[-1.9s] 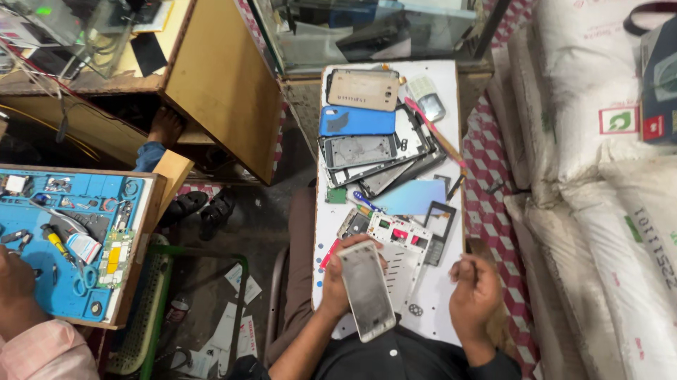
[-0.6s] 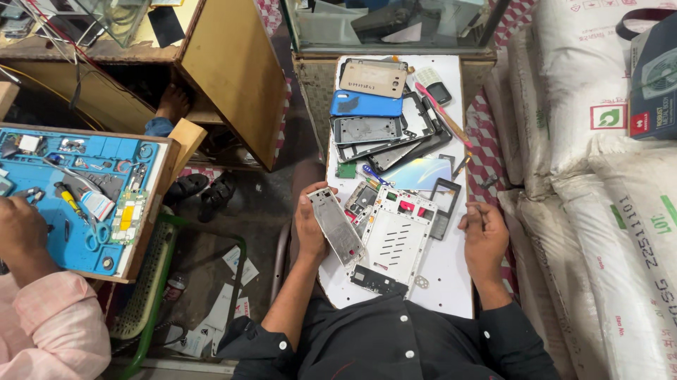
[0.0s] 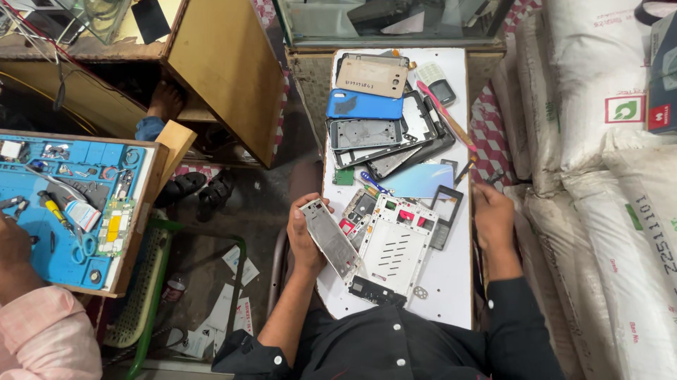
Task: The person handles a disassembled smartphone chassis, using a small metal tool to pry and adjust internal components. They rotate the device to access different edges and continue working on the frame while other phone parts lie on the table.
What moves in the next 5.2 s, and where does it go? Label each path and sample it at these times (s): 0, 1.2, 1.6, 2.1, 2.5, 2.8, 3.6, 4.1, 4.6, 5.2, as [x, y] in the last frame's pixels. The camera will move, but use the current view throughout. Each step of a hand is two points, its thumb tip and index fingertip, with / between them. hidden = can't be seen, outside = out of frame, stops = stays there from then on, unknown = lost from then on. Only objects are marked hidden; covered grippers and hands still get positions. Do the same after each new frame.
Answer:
white-rimmed smartphone chassis: [331, 237] [329, 247] [408, 221] [437, 251] [443, 261] [444, 256] [450, 256] [453, 258] [439, 263] [438, 261]
small thin metal blade: hidden [512, 150] [440, 188] [467, 211] [467, 217] hidden hidden hidden hidden [517, 185]
left hand: [295, 211]/[316, 197] [287, 223]/[315, 199] [362, 184]/[420, 170] [401, 231]/[452, 202] [413, 257]/[452, 211] [431, 288]/[445, 220] [437, 288]/[445, 221] [433, 283]/[444, 221] [393, 237]/[433, 214] [394, 231]/[437, 215]
right hand: [471, 181]/[464, 178] [507, 141]/[522, 134] [442, 196]/[450, 184] [462, 219]/[477, 209] [470, 218]/[485, 210] [466, 219]/[480, 209] [464, 222]/[475, 215] [464, 215]/[478, 210] [541, 193]/[555, 202] [510, 194]/[524, 194]

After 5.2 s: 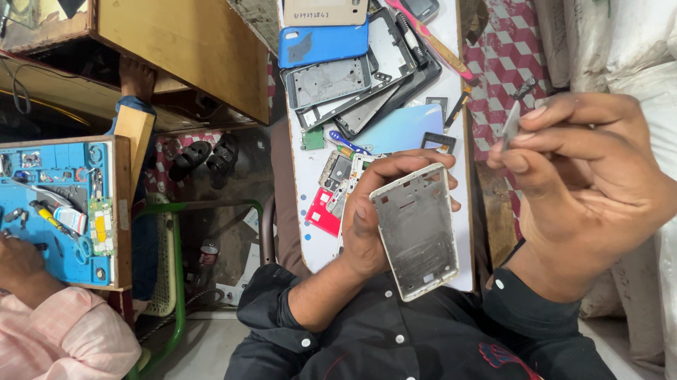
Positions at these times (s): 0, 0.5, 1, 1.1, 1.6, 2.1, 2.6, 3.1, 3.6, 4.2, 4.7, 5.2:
white-rimmed smartphone chassis: [417, 232] [413, 223] [412, 218] [414, 217] [417, 219] [420, 221] [417, 217] [419, 229] [419, 235] [426, 237] [433, 224] [418, 216]
small thin metal blade: [511, 127] [452, 166] hidden hidden hidden hidden hidden hidden hidden hidden hidden [445, 144]
left hand: [357, 206]/[419, 172] [368, 222]/[414, 164] [375, 232]/[410, 167] [380, 233]/[410, 168] [394, 236]/[415, 169] [392, 240]/[416, 171] [383, 220]/[421, 169] [365, 202]/[421, 170] [375, 212]/[430, 165] [409, 244]/[425, 165] [399, 213]/[428, 155] [375, 184]/[411, 146]
right hand: [500, 143]/[524, 137] [465, 159]/[490, 133] [429, 170]/[442, 153] [426, 168]/[442, 156] [426, 176]/[435, 162] [431, 170]/[437, 157] [424, 167]/[429, 160] [456, 152]/[451, 146] [419, 186]/[419, 179] [415, 192]/[419, 172] [512, 134]/[514, 131] [450, 158]/[445, 141]

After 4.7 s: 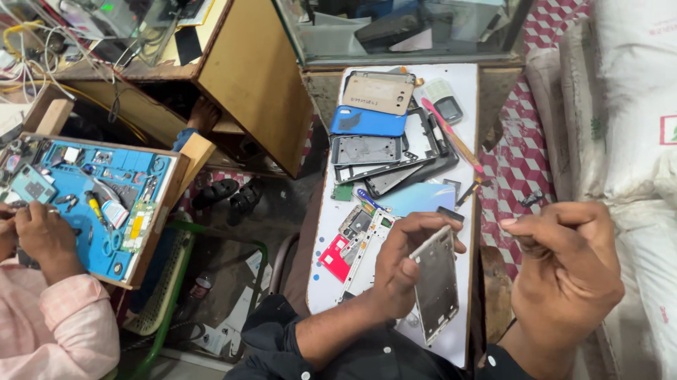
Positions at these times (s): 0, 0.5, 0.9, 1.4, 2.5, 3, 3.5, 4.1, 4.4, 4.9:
white-rimmed smartphone chassis: [436, 285] [423, 277] [413, 272] [428, 268] [441, 261] [459, 270] stops
small thin metal blade: hidden [456, 216] [430, 219] hidden hidden hidden hidden hidden hidden hidden
left hand: [408, 266]/[440, 225] [391, 238]/[426, 216] [362, 243]/[414, 214] [415, 298]/[425, 204] [430, 294]/[440, 217] [442, 298]/[448, 227] [440, 291]/[447, 226] [449, 304]/[452, 235] [450, 301]/[452, 234] [457, 295]/[452, 231]
right hand: [512, 220]/[514, 217] [459, 229]/[456, 214] [433, 231]/[443, 206] [428, 249]/[432, 232] [440, 236]/[448, 224] [458, 227]/[465, 219] [459, 227]/[467, 216] [465, 233]/[471, 224] [462, 226]/[467, 217] [461, 222]/[466, 216]

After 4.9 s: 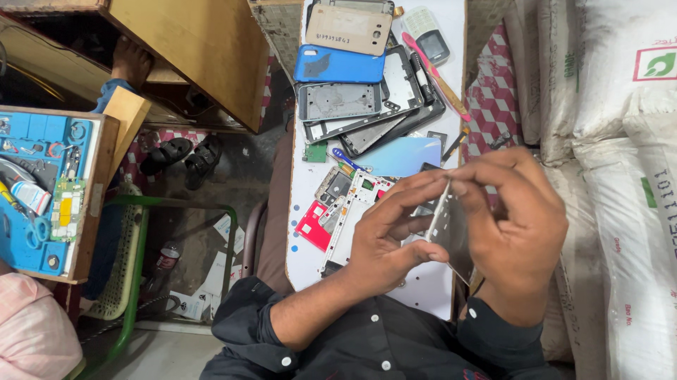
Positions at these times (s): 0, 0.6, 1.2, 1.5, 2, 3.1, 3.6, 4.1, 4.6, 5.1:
white-rimmed smartphone chassis: [451, 230] [442, 229] [434, 228] [434, 233] [433, 223] [438, 223] [437, 224] [437, 223] [436, 220] [444, 244]
left hand: [446, 257]/[440, 190] [433, 254]/[432, 183] [423, 253]/[424, 183] [418, 255]/[425, 188] [413, 261]/[426, 196] [417, 265]/[427, 196] [417, 265]/[424, 198] [416, 262]/[423, 198] [411, 255]/[420, 199] [396, 261]/[420, 194]
right hand: [451, 181]/[457, 174] [438, 198]/[444, 186] [432, 202]/[435, 188] [431, 216]/[429, 202] [416, 235]/[419, 220] [425, 241]/[429, 224] [427, 240]/[428, 223] [423, 232]/[426, 213] [420, 233]/[427, 218] [474, 198]/[489, 186]

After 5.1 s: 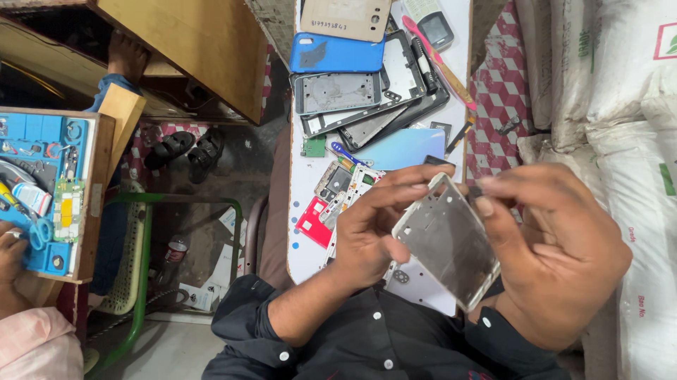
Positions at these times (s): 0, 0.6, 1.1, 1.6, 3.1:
white-rimmed smartphone chassis: [447, 242] [397, 260] [381, 243] [395, 232] [412, 239]
small thin metal blade: [473, 191] [471, 175] [435, 180] [424, 179] hidden
left hand: [397, 260]/[422, 190] [339, 218]/[402, 178] [338, 208]/[388, 178] [348, 223]/[396, 180] [359, 269]/[405, 202]
right hand: [478, 194]/[494, 181] [484, 179]/[499, 174] [453, 208]/[466, 189] [432, 184]/[440, 174] [449, 216]/[449, 202]

